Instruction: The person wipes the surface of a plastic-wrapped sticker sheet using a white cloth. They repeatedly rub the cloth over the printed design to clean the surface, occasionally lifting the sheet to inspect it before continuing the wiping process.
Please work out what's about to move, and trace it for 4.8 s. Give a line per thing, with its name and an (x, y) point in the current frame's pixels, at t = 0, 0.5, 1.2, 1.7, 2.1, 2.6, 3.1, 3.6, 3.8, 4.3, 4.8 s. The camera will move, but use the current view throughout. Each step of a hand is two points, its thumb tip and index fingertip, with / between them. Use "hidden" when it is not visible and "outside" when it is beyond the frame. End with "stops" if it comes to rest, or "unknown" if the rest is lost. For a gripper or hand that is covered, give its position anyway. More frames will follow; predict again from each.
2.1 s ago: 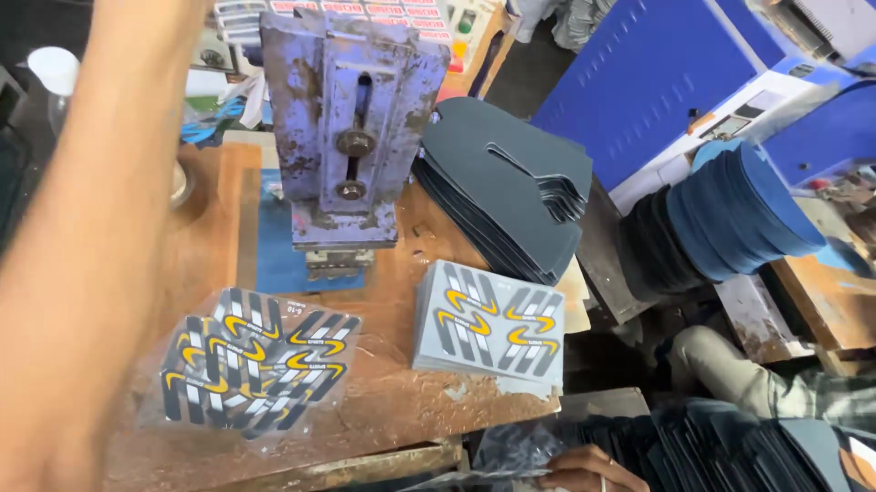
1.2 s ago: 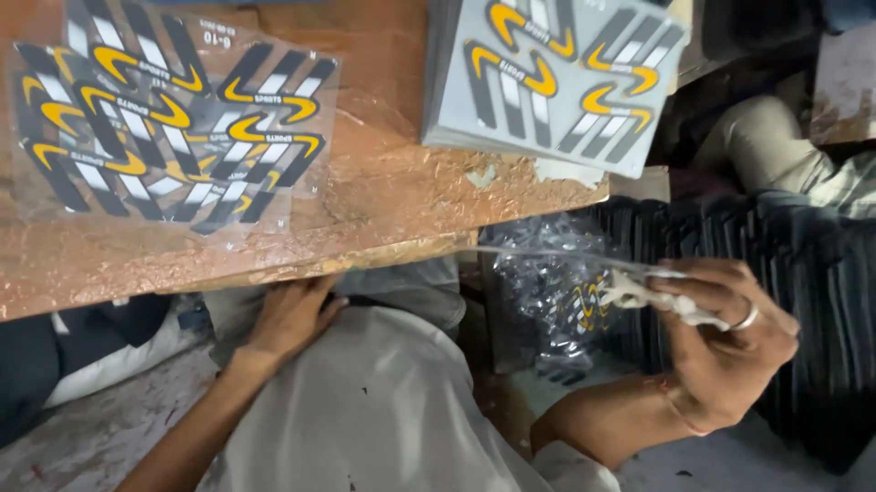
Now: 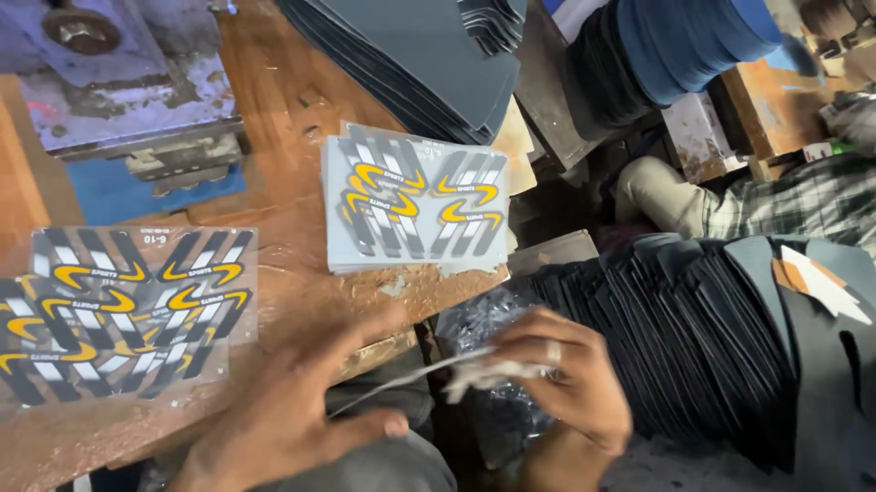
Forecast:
white cloth: (486, 373) (527, 293) (480, 224) (526, 191) (491, 111) (564, 252) (470, 230) (508, 185) (446, 179) (571, 189) (483, 228)
clear printed sticker sheet: (411, 376) (142, 301) (143, 294) (143, 294) (143, 294) hidden hidden hidden hidden hidden hidden
clear printed sticker sheet: (422, 198) (422, 198) (422, 198) (422, 198) (422, 198) (209, 297) (163, 283) (163, 283) (163, 283) (163, 283) hidden
clear printed sticker sheet: hidden hidden hidden hidden hidden (429, 191) (429, 191) (429, 191) (429, 191) (445, 197) (147, 295)
left hand: (389, 408)/(381, 304) (137, 324)/(109, 294) (425, 149)/(414, 128) (417, 145)/(411, 127) (413, 144)/(406, 131) (167, 248)/(169, 239) (416, 170)/(402, 119) (411, 166)/(411, 128) (405, 163)/(403, 131) (398, 194)/(392, 179) (359, 190)/(327, 112)
right hand: (507, 369)/(494, 353) (526, 291)/(529, 279) (487, 248)/(485, 229) (524, 196)/(525, 178) (502, 124)/(499, 109) (568, 255)/(571, 244) (482, 244)/(482, 223) (499, 189)/(499, 173) (454, 187)/(442, 165) (574, 195)/(581, 188) (497, 242)/(500, 223)

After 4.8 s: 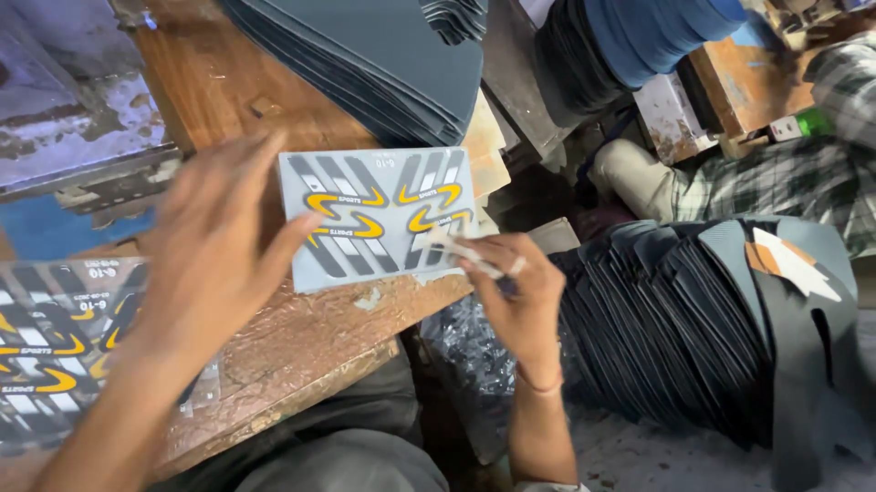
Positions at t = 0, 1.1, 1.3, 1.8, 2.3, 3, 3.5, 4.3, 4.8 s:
white cloth: (452, 246) (399, 130) (496, 151) (529, 260) (455, 199) (417, 120) (542, 243) (422, 124) (469, 210)
clear printed sticker sheet: (389, 215) (389, 215) (389, 215) (121, 350) (97, 345) (97, 345) hidden hidden hidden
clear printed sticker sheet: hidden hidden hidden (388, 209) (388, 209) (388, 209) (208, 341) (109, 327) (109, 327)
left hand: (313, 217)/(269, 135) (355, 176)/(344, 136) (356, 180)/(352, 153) (150, 284)/(133, 237) (359, 175)/(357, 138) (355, 177)/(342, 149) (166, 298)/(161, 277) (342, 177)/(347, 149) (344, 179)/(352, 154)
right hand: (467, 259)/(468, 240) (420, 144)/(419, 131) (487, 160)/(500, 148) (533, 264)/(537, 255) (461, 221)/(466, 211) (422, 133)/(429, 126) (544, 245)/(548, 238) (424, 135)/(429, 123) (461, 210)/(472, 197)

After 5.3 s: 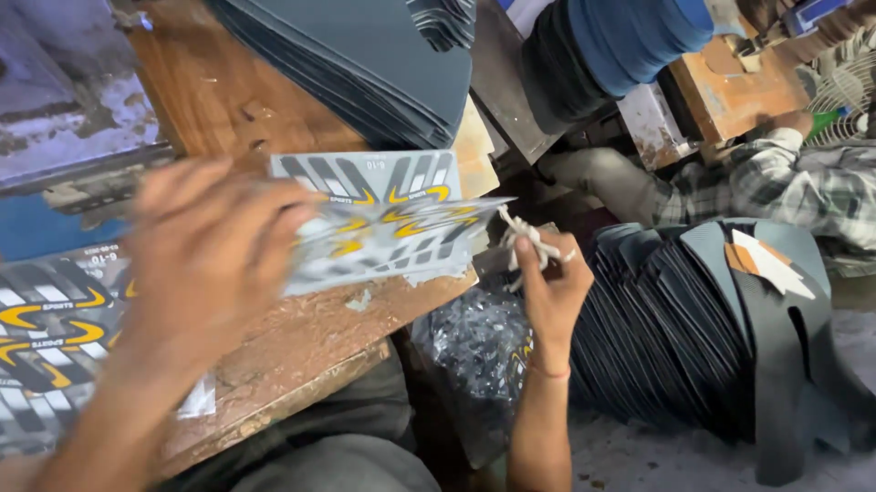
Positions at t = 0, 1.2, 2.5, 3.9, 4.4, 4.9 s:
white cloth: (524, 243) (426, 204) (524, 295) (465, 192) (519, 262) (380, 196)
clear printed sticker sheet: (376, 230) (83, 318) hidden hidden hidden hidden
clear printed sticker sheet: hidden (374, 210) (179, 321) (86, 335) hidden hidden
clear printed sticker sheet: hidden hidden (378, 214) (378, 214) (146, 340) (69, 340)
left hand: (293, 216)/(288, 202) (349, 175)/(348, 142) (158, 279)/(164, 253) (352, 185)/(348, 163) (141, 285)/(137, 256) (349, 182)/(340, 137)
right hand: (523, 239)/(528, 237) (420, 208)/(419, 190) (517, 297)/(520, 295) (464, 206)/(471, 188) (516, 268)/(522, 261) (388, 205)/(389, 184)

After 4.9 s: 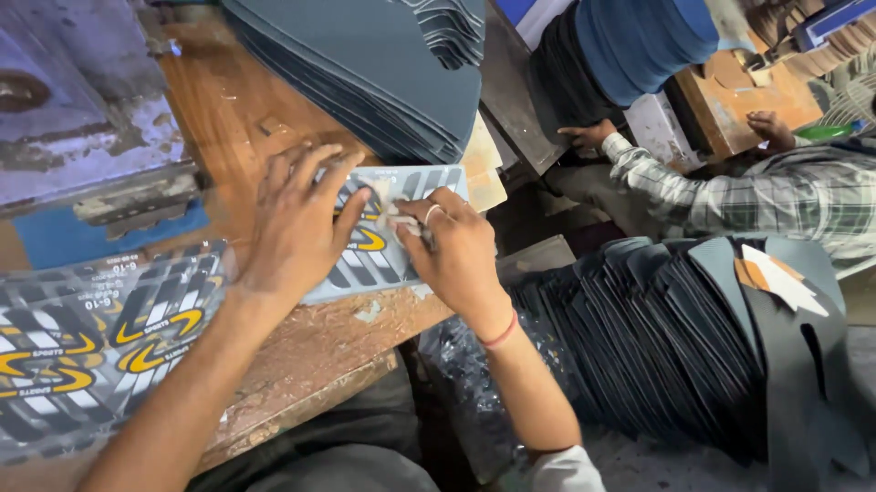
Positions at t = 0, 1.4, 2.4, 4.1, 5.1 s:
white cloth: (394, 212) (513, 297) (499, 308) (342, 394) (364, 370)
clear printed sticker sheet: (387, 228) (386, 223) (107, 342) hidden hidden
clear printed sticker sheet: hidden hidden (374, 247) (268, 369) (94, 351)
clear printed sticker sheet: hidden hidden hidden (370, 239) (380, 220)
left hand: (366, 198)/(357, 156) (368, 186)/(368, 180) (348, 261)/(351, 252) (296, 218)/(271, 200) unknown
right hand: (402, 221)/(403, 201) (509, 300)/(514, 297) (493, 318)/(499, 311) (339, 400)/(340, 385) (366, 372)/(371, 361)

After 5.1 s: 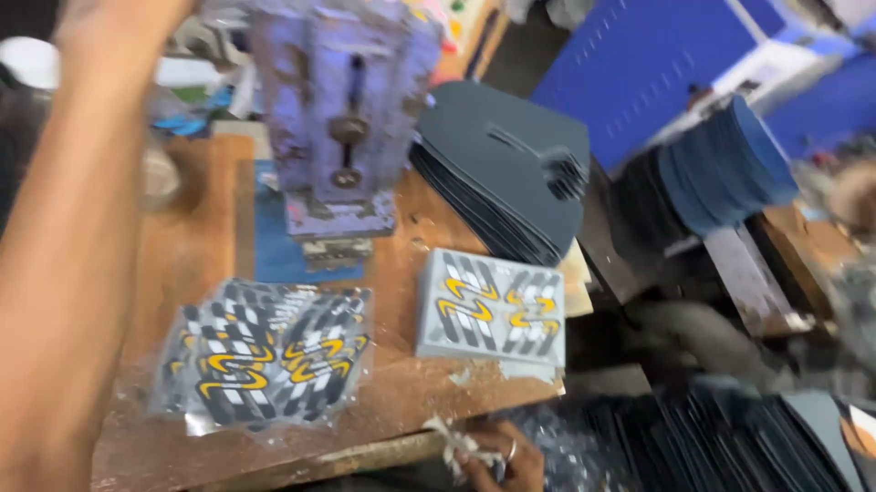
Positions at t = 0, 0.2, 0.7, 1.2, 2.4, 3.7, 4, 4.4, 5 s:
white cloth: (463, 447) (510, 429) (588, 396) (581, 345) (590, 275) (537, 331) (530, 281) (554, 359) (607, 362)
left hand: (162, 277)/(92, 187) (394, 306)/(375, 238) (478, 297)/(474, 260) (486, 291)/(484, 271) (509, 294)/(498, 265) (498, 288)/(491, 243) (491, 288)/(498, 272) (499, 285)/(507, 274) (501, 296)/(505, 290)
right hand: (464, 450)/(470, 440) (517, 441)/(524, 434) (587, 402)/(591, 393) (577, 347)/(588, 339) (583, 280)/(594, 278) (537, 338)/(547, 328) (527, 289)/(536, 281) (564, 370)/(574, 363) (615, 355)/(621, 357)

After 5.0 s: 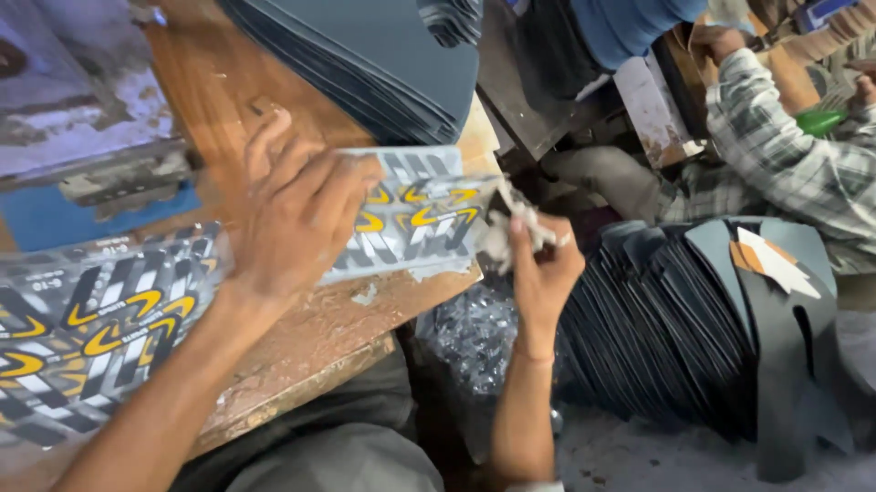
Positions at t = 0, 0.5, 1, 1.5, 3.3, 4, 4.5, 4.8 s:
white cloth: (513, 230) (514, 288) (500, 298) (490, 305) hidden (469, 243) (515, 254) (535, 251)
clear printed sticker sheet: (390, 212) (93, 335) (93, 335) (93, 335) hidden hidden hidden hidden
clear printed sticker sheet: hidden (383, 214) (383, 214) (399, 206) (279, 274) (390, 213) stops
left hand: (365, 183)/(367, 174) (234, 276)/(196, 195) (357, 193)/(354, 150) (353, 205)/(356, 172) (256, 345)/(229, 305) (435, 326)/(434, 292) (373, 301)/(369, 137) (370, 299)/(370, 149)
right hand: (520, 220)/(527, 222) (516, 287)/(519, 287) (502, 298)/(506, 294) (498, 301)/(501, 297) unknown

